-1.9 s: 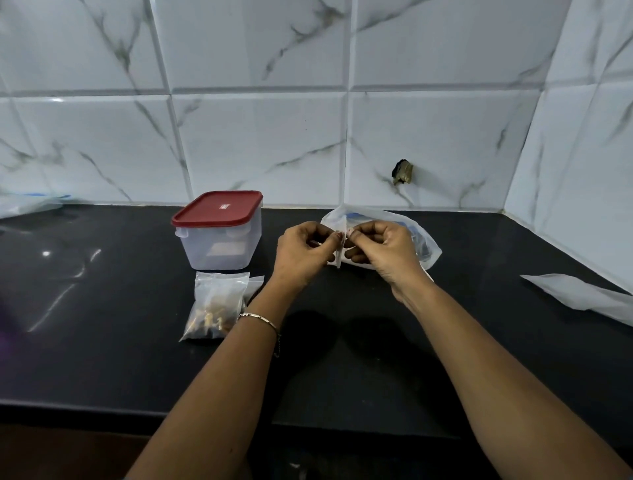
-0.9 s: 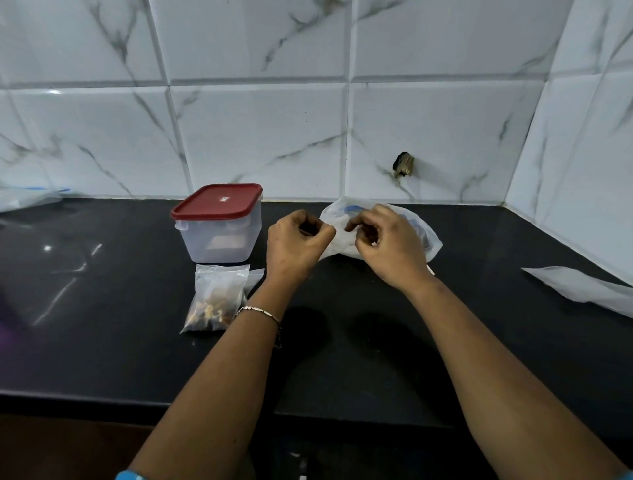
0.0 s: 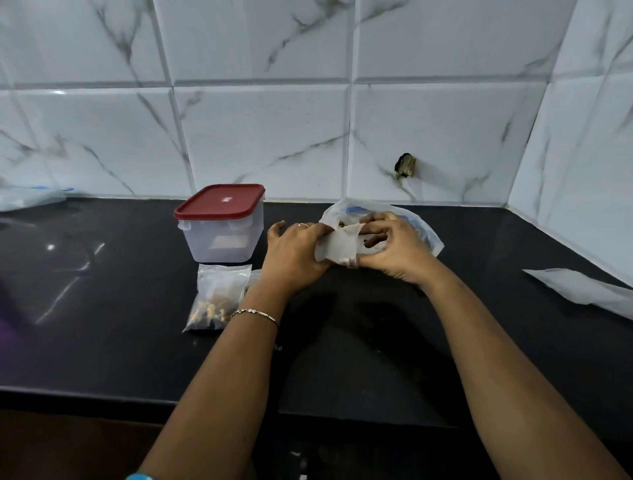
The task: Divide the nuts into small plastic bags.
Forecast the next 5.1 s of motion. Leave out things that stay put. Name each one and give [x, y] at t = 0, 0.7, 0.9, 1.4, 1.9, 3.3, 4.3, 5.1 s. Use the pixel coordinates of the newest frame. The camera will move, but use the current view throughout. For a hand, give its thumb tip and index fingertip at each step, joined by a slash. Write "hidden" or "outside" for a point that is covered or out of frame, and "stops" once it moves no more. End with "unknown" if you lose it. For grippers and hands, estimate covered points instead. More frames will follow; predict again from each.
small clear zip bag: [341, 245] [343, 254] [343, 255] [344, 254] [337, 243] [326, 234] stops
white plastic measuring spoon: [424, 261] [424, 261] [424, 261] [424, 261] [424, 261] hidden [354, 205] [355, 210]
left hand: [338, 256]/[328, 226] [359, 270]/[348, 224] [360, 269]/[349, 232] [363, 269]/[350, 238] [361, 257]/[336, 237] [339, 236]/[327, 226] [340, 242]/[333, 231] [339, 243]/[331, 230]
right hand: [341, 261]/[352, 233] [355, 257]/[339, 248] [346, 258]/[335, 246] [336, 260]/[340, 252] [424, 213]/[423, 217] [386, 226]/[375, 224] [370, 227]/[363, 227] [376, 222]/[359, 220]

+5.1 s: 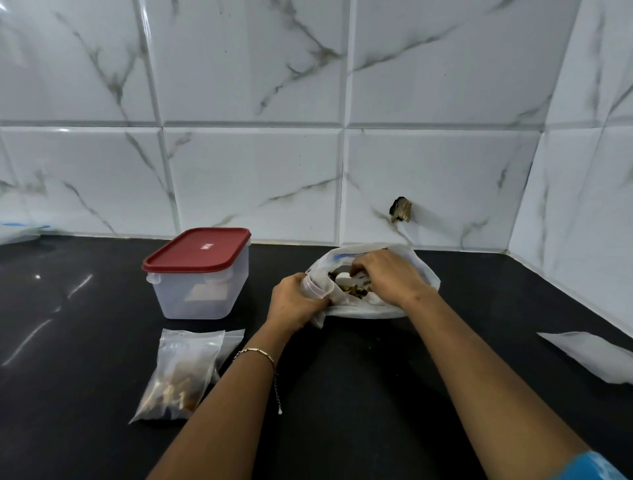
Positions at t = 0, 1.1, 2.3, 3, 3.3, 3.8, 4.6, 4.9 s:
white plastic measuring spoon: [345, 276] [374, 292] [360, 292] [365, 288] [362, 280] [343, 282] [367, 262] [367, 282]
left hand: [330, 297]/[321, 282] [334, 296]/[316, 283] [337, 304]/[324, 282] [338, 307]/[314, 285] [340, 304]/[319, 287] [344, 294]/[324, 284] [340, 291]/[313, 269] [334, 303]/[307, 281]
right hand: [370, 273]/[352, 270] [396, 289]/[374, 292] [378, 292]/[358, 286] [385, 296]/[364, 284] [381, 287]/[363, 277] [349, 287]/[325, 271] [373, 263]/[369, 256] [387, 283]/[371, 276]

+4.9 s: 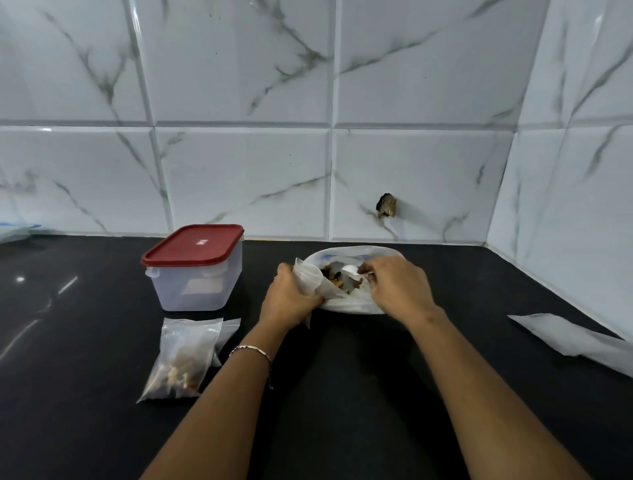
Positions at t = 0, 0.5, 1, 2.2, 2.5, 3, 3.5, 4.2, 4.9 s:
white plastic measuring spoon: [354, 272] [335, 274] [341, 276] [356, 286] [358, 288] [355, 288] [358, 283] [346, 273] [324, 261]
left hand: [324, 293]/[299, 273] [325, 304]/[300, 278] [324, 305]/[301, 279] [327, 299]/[305, 277] [330, 298]/[307, 279] [328, 296]/[320, 276] [317, 298]/[315, 279] [323, 291]/[303, 278] [330, 275]/[308, 263]
right hand: [373, 274]/[358, 267] [355, 284]/[336, 275] [361, 277]/[345, 272] [380, 285]/[357, 281] [375, 289]/[356, 288] [364, 288]/[349, 286] [366, 285]/[354, 283] [365, 276]/[353, 274] [336, 257]/[321, 251]

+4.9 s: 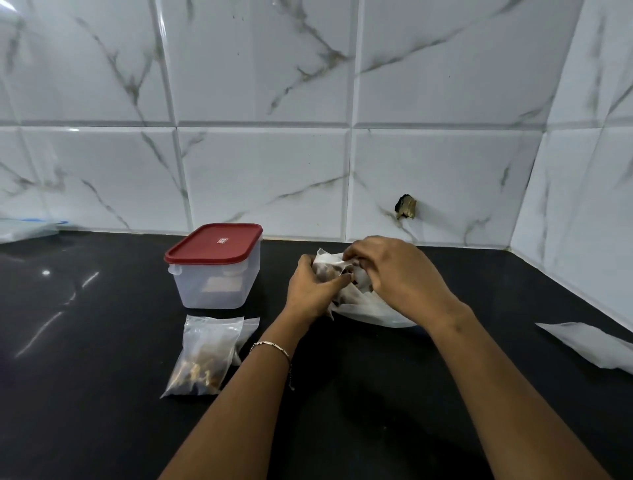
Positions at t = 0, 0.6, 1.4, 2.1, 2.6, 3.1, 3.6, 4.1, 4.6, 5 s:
small clear zip bag: [328, 271] [330, 272] [360, 388] [362, 387] [356, 346] [375, 324] [370, 335] [360, 342] [365, 345] [372, 346]
white plastic measuring spoon: [349, 262] [361, 236] [429, 329] [423, 306] [445, 322] stops
left hand: [351, 276]/[328, 264] [350, 276]/[323, 259] [356, 295]/[323, 283] [317, 285]/[339, 288] [318, 264]/[316, 266] [325, 255]/[327, 255] [333, 262]/[333, 261] [328, 257]/[327, 257] [332, 260]/[335, 260] [342, 265]/[344, 266]
right hand: [358, 258]/[342, 252] [384, 233]/[368, 228] [449, 311]/[440, 315] [439, 307]/[436, 306] [357, 245]/[351, 267] [381, 242]/[384, 248] [373, 248]/[375, 254] [366, 255]/[371, 257] [359, 261]/[361, 264] [361, 260]/[359, 263]

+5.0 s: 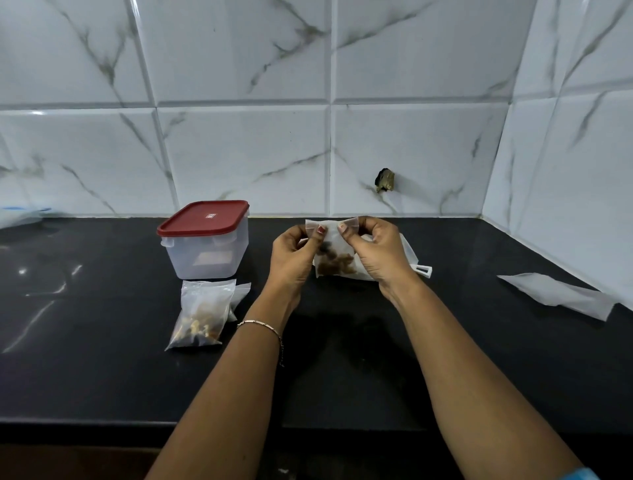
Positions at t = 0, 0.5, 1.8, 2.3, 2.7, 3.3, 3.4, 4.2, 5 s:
small clear zip bag: [333, 249] [335, 254] [327, 252] [252, 284] [205, 318] [203, 327] stops
small clear zip bag: [543, 289] [543, 289] [543, 289] [543, 289] [543, 289] [543, 289] [543, 289] [535, 286] [499, 234]
left hand: [323, 229]/[325, 230] [327, 231]/[330, 234] [307, 227]/[312, 233] [233, 242]/[240, 250] [190, 286]/[189, 302] [210, 268]/[207, 258] [251, 269]/[250, 259] [487, 297]/[484, 294] [477, 268]/[469, 262]
right hand: [340, 224]/[339, 226] [332, 228]/[335, 226] [346, 225]/[345, 230] [263, 291]/[270, 277] [224, 321]/[236, 297] [281, 302]/[288, 286] [313, 299]/[320, 287] [541, 302]/[560, 279] [554, 243]/[548, 251]

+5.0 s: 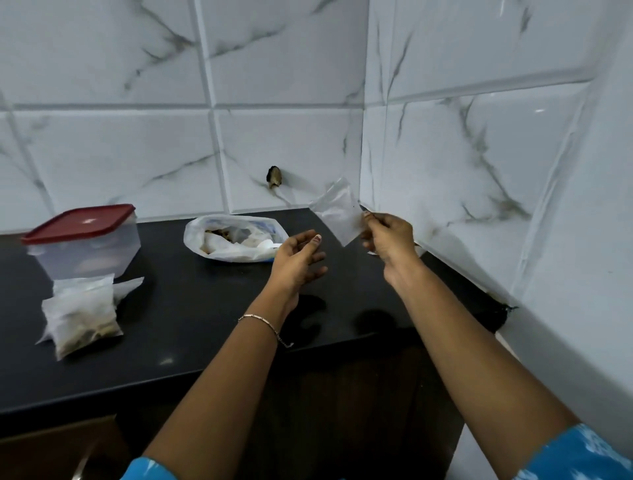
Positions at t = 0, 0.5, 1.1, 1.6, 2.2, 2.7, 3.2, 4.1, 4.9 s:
small clear zip bag: [339, 212] [249, 246] [203, 252] [194, 242] [202, 246] [204, 246] [202, 246] [200, 243] [214, 248]
left hand: [319, 237]/[316, 234] [218, 224]/[229, 234] [174, 249]/[164, 254] [179, 235]/[179, 244] [196, 244]/[197, 245] [194, 241]/[197, 245] [179, 240]/[177, 243] [181, 238]/[180, 242] [199, 247]/[191, 240]
right hand: [365, 213]/[361, 219] [270, 244]/[269, 248] [219, 230]/[226, 233] [194, 236]/[195, 238] [200, 237]/[200, 243] [203, 237]/[204, 242] [209, 238]/[208, 242] [210, 243]/[215, 236] [224, 251]/[217, 238]

